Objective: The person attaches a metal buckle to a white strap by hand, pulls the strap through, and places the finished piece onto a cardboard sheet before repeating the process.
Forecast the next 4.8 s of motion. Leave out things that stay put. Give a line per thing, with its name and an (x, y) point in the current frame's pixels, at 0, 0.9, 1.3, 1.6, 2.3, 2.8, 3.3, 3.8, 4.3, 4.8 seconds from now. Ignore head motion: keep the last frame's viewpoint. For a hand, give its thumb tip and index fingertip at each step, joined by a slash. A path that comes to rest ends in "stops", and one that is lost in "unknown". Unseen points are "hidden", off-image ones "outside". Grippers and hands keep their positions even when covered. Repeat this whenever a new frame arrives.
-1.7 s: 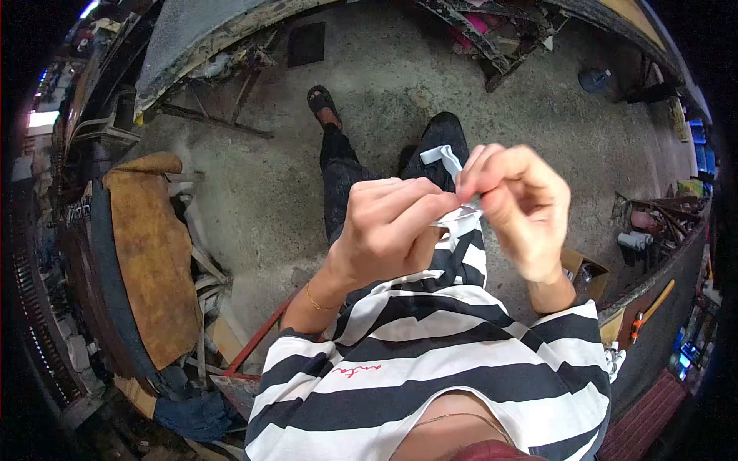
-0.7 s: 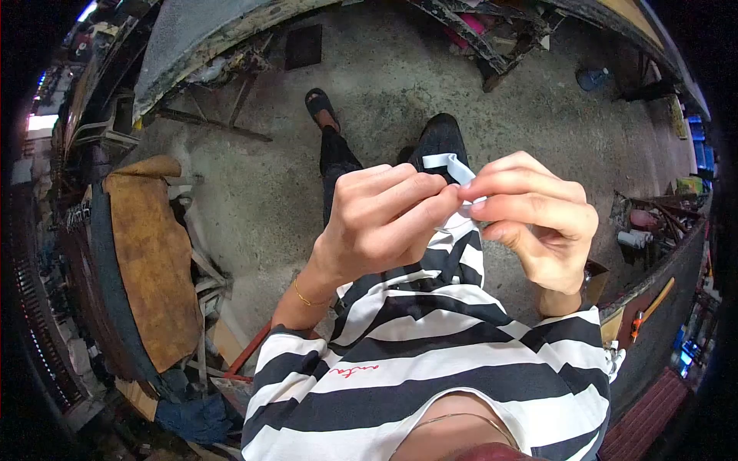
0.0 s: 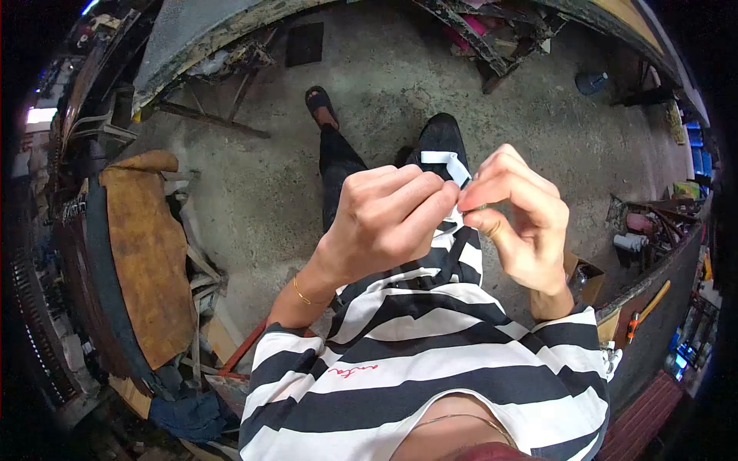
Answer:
white strap with metal buckle: (458, 175) (461, 176) (460, 169) (468, 205) (464, 194) (451, 164) (467, 191) (469, 188) (454, 167) (452, 186)
small dark metal tool: hidden hidden (486, 198) (492, 187) (483, 182) (477, 179) (494, 179) (483, 202) hidden hidden
left hand: (429, 206)/(446, 191) (436, 208)/(450, 191) (441, 205)/(451, 196) (439, 205)/(456, 189) (434, 205)/(452, 188) (433, 194)/(436, 187) (436, 194)/(449, 178) (438, 192)/(462, 172) (430, 191)/(446, 168) (424, 187)/(439, 169)
right hand: (463, 217)/(468, 207) (479, 224)/(476, 205) (475, 210)/(479, 203) (483, 195)/(481, 196) (477, 216)/(481, 199) (468, 188)/(473, 179) (491, 183)/(480, 162) (482, 216)/(482, 186) (469, 206)/(467, 186) (463, 179)/(464, 174)

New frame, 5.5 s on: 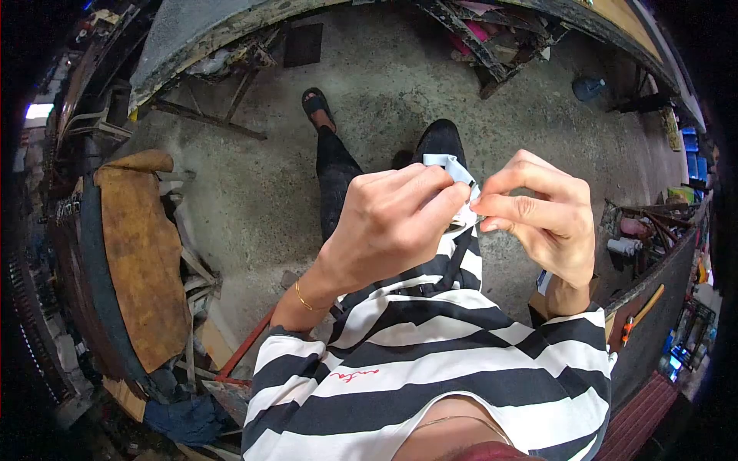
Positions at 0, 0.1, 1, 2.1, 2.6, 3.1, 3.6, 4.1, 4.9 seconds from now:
white strap with metal buckle: (470, 196) (470, 196) (475, 194) (503, 218) (491, 216) (495, 220) (493, 214) (494, 228) (505, 233)
small dark metal tool: hidden hidden (549, 181) hidden hidden (536, 223) (527, 220) (530, 237) (536, 235)
left hand: (440, 208)/(456, 190) (437, 206)/(456, 189) (424, 199)/(454, 180) (447, 223)/(487, 203) (446, 209)/(486, 180) (445, 222)/(487, 183) (469, 206)/(496, 179) (494, 264)/(488, 166) (493, 250)/(495, 226)
right hand: (483, 227)/(478, 204) (482, 220)/(481, 200) (548, 184)/(536, 175) (513, 258)/(508, 230) (524, 234)/(521, 208) (516, 240)/(526, 208) (509, 234)/(528, 215) (508, 245)/(538, 226) (520, 237)/(541, 224)

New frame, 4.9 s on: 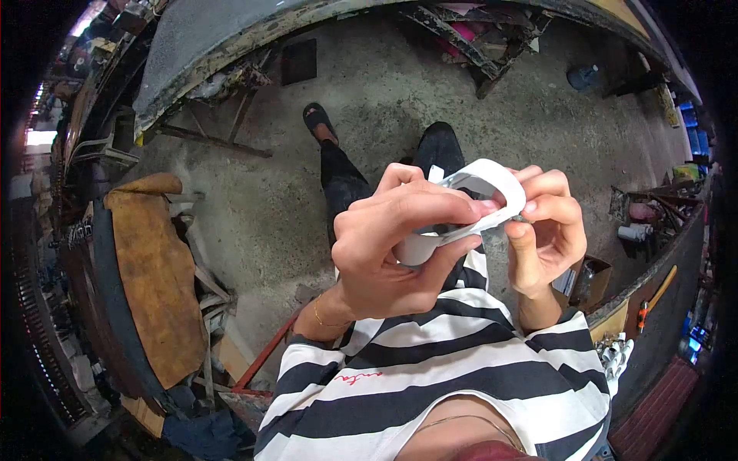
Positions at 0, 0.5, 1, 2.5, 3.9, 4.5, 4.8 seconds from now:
white strap with metal buckle: (484, 219) (477, 235) (512, 218) (500, 263) (491, 244) (487, 249) (473, 235)
small dark metal tool: (518, 219) (521, 194) hidden (517, 246) (514, 219) (509, 210) (507, 206)
left hand: (476, 237)/(467, 211) (505, 242)/(498, 192) (485, 243)/(499, 180) (470, 239)/(492, 229) (468, 214)/(484, 205) (463, 223)/(481, 214) (445, 210)/(462, 198)
right hand: (502, 223)/(521, 207) (505, 204)/(517, 181) (500, 206)/(480, 172) (522, 246)/(526, 237) (512, 226)/(515, 209) (512, 250)/(514, 233) (485, 220)/(494, 214)

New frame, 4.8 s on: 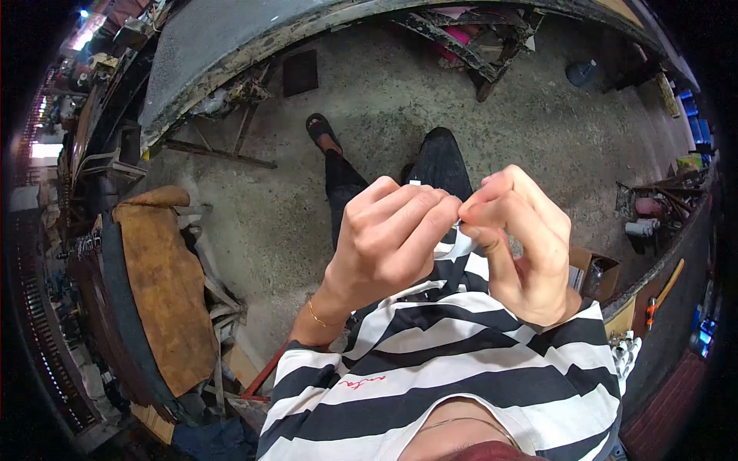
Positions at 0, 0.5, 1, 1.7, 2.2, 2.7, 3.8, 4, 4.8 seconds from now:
small dark metal tool: (487, 210) (483, 203) (499, 182) (488, 226) (481, 231) (475, 216) (473, 211) (471, 228) (468, 234)
left hand: (433, 216)/(447, 204) (437, 219)/(450, 208) (434, 210)/(447, 208) (443, 214)/(458, 209) (448, 217)/(459, 212) (445, 217)/(454, 206) (430, 208)/(448, 207) (437, 218)/(451, 209) (436, 225)/(445, 216)
right hand: (469, 225)/(477, 218) (487, 205)/(480, 187) (503, 189)/(484, 155) (491, 231)/(496, 219) (487, 237)/(499, 225) (477, 218)/(489, 212) (487, 204)/(494, 195) (477, 230)/(485, 220) (474, 237)/(482, 228)

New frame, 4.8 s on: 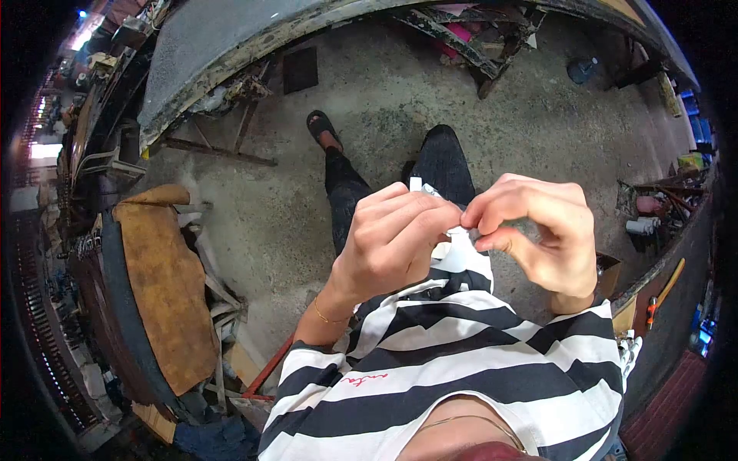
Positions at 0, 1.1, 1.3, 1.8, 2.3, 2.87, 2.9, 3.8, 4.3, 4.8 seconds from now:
white strap with metal buckle: (459, 245) (456, 243) (449, 234) (452, 240) (451, 238) (452, 235) (450, 235) (446, 236) (456, 240) (449, 237)
small dark metal tool: (474, 235) (466, 226) (465, 222) (462, 214) (448, 207) hidden hidden hidden (466, 228) (464, 224)
left hand: (441, 226)/(451, 216) (429, 219)/(444, 211) (425, 218)/(439, 208) (427, 220)/(437, 209) (423, 221)/(432, 210) (426, 218)/(439, 214) (426, 217)/(438, 213) (424, 222)/(438, 204) (436, 225)/(447, 214) (421, 221)/(434, 212)
right hand: (479, 239)/(488, 230) (476, 222)/(482, 224) (465, 216)/(472, 218) (467, 211)/(474, 207) (446, 213)/(459, 210) (493, 220)/(497, 203) (504, 216)/(510, 199) (466, 215)/(469, 210) (471, 228)/(470, 213) (453, 205)/(455, 201)

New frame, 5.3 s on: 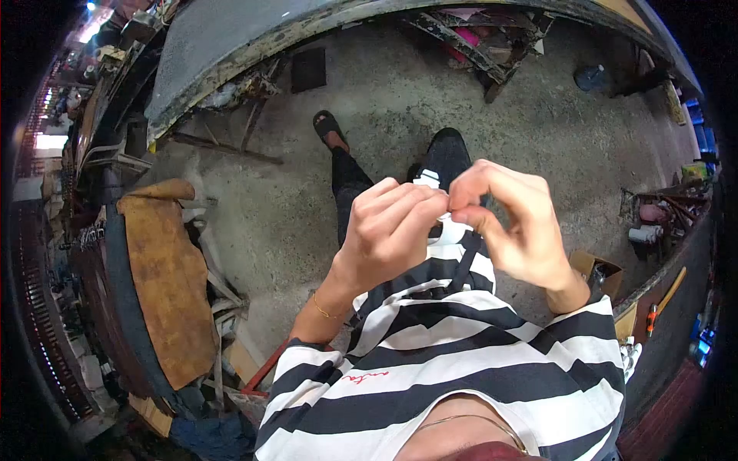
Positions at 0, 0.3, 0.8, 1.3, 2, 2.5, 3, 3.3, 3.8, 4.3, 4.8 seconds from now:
white strap with metal buckle: (450, 229) (452, 241) (453, 228) (486, 215) (462, 176) (419, 161) (427, 165) (448, 162) (463, 162) (419, 160) (420, 188)
left hand: (434, 212)/(443, 205) (430, 218)/(437, 210) (431, 217)/(451, 200) (486, 193)/(488, 185) (440, 161)/(466, 148) (412, 183)/(422, 170) (418, 164)/(441, 182) (432, 201)/(440, 212) (403, 221)/(405, 222) (424, 193)/(441, 159) (408, 203)/(394, 175)
right hand: (460, 213)/(460, 205) (472, 214)/(467, 198) (489, 141)/(477, 132) (604, 230)/(605, 224) (595, 315)/(594, 308) (457, 188)/(429, 172) (436, 156)/(420, 147) (480, 108)/(458, 106) (526, 88)/(507, 83) (466, 161)/(465, 140) (441, 154)/(439, 151)

